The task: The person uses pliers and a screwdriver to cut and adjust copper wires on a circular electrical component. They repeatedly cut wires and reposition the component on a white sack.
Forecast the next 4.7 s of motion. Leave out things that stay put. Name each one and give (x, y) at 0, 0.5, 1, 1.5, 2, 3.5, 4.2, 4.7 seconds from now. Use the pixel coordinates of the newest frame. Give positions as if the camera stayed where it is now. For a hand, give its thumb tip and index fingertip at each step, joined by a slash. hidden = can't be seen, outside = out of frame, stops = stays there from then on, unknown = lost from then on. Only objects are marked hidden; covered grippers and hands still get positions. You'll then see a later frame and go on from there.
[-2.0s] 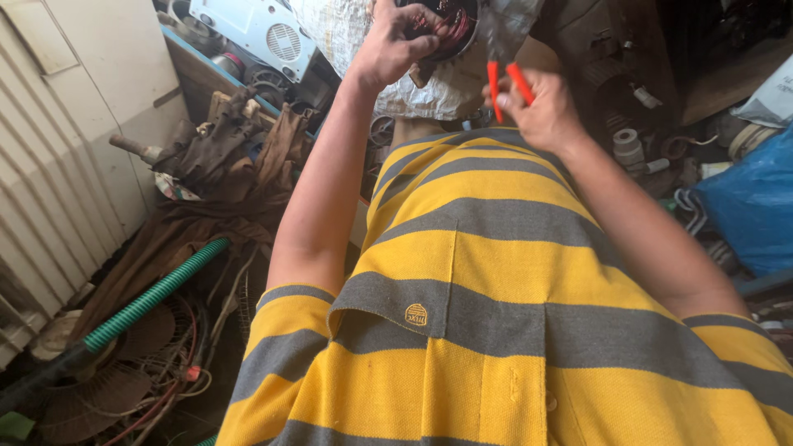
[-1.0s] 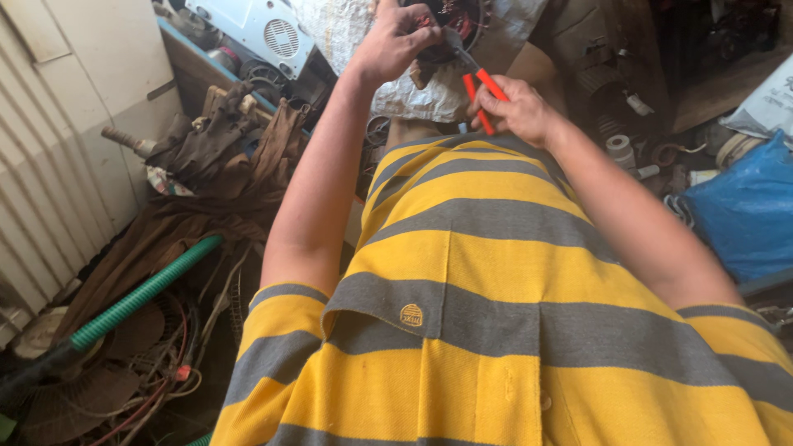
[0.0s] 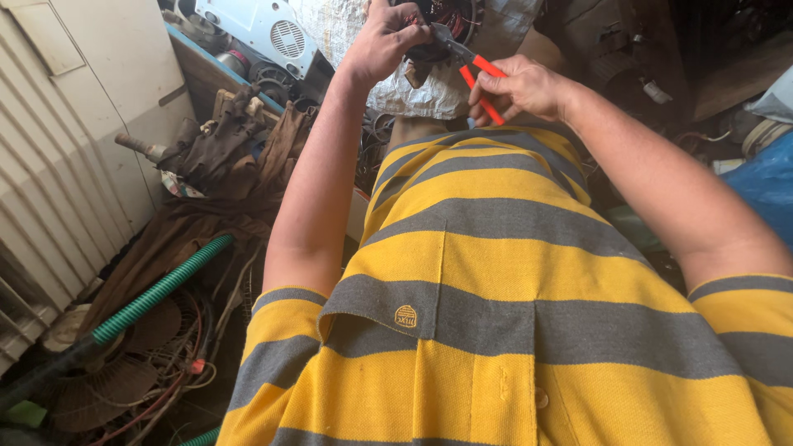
red-handled pliers: (473, 64) (473, 60) (476, 79) (454, 72) (461, 70) outside hidden hidden
finned motor stator with copper windings: (444, 22) (441, 24) (443, 22) (444, 22) (444, 25) (434, 14) (428, 15) (444, 16)
left hand: (427, 29)/(427, 32) (424, 33)/(422, 34) (425, 31)/(420, 17) (422, 32)/(412, 22) (426, 37)/(416, 28) (422, 60)/(426, 41) (406, 70)/(388, 19) outside
right hand: (483, 78)/(479, 100) (479, 73)/(486, 96) (478, 97)/(471, 109) (457, 86)/(448, 99) (466, 87)/(466, 105) outside outside outside

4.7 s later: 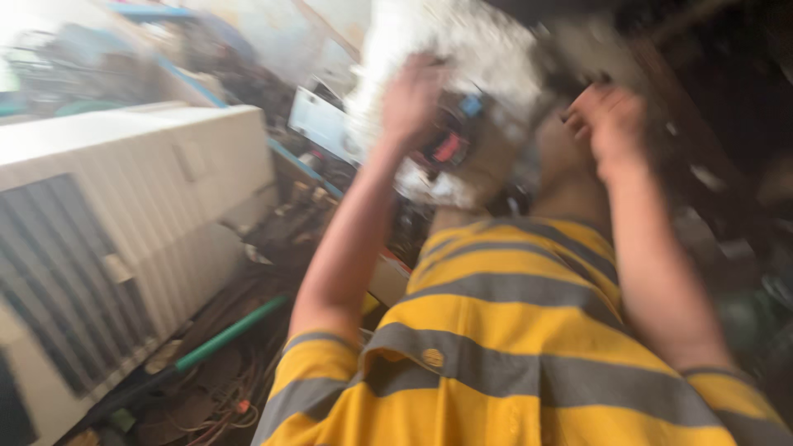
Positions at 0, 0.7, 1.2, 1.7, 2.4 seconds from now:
finned motor stator with copper windings: (449, 134) (439, 128) (410, 158) (382, 194) (475, 117)
left hand: (442, 74)/(444, 47) (495, 118)/(492, 100) (445, 166)/(430, 170) (399, 211)/(374, 225) (465, 172)/(448, 163)
right hand: (584, 97)/(581, 108) (616, 178)/(614, 180) (563, 171)/(561, 171) (527, 173)/(524, 170) (495, 86)/(504, 86)

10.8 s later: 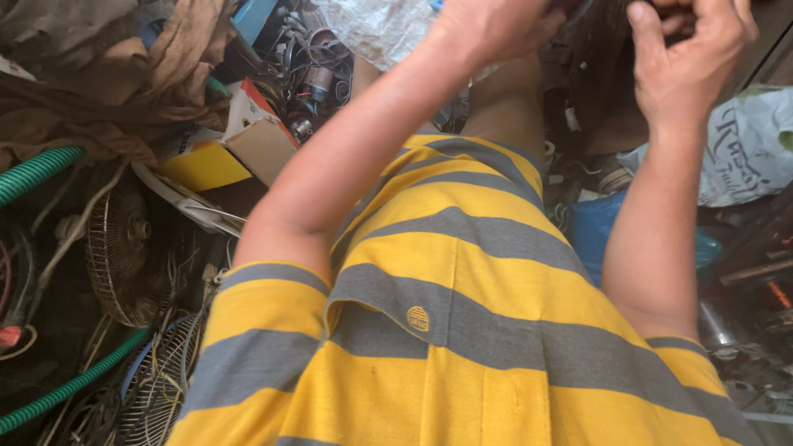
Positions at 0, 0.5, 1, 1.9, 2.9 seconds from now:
finned motor stator with copper windings: hidden (508, 24) (520, 2) outside outside
right hand: (644, 31)/(654, 21) (544, 29)/(550, 59) (556, 28)/outside (507, 50)/(496, 33) (529, 205)/(538, 194)

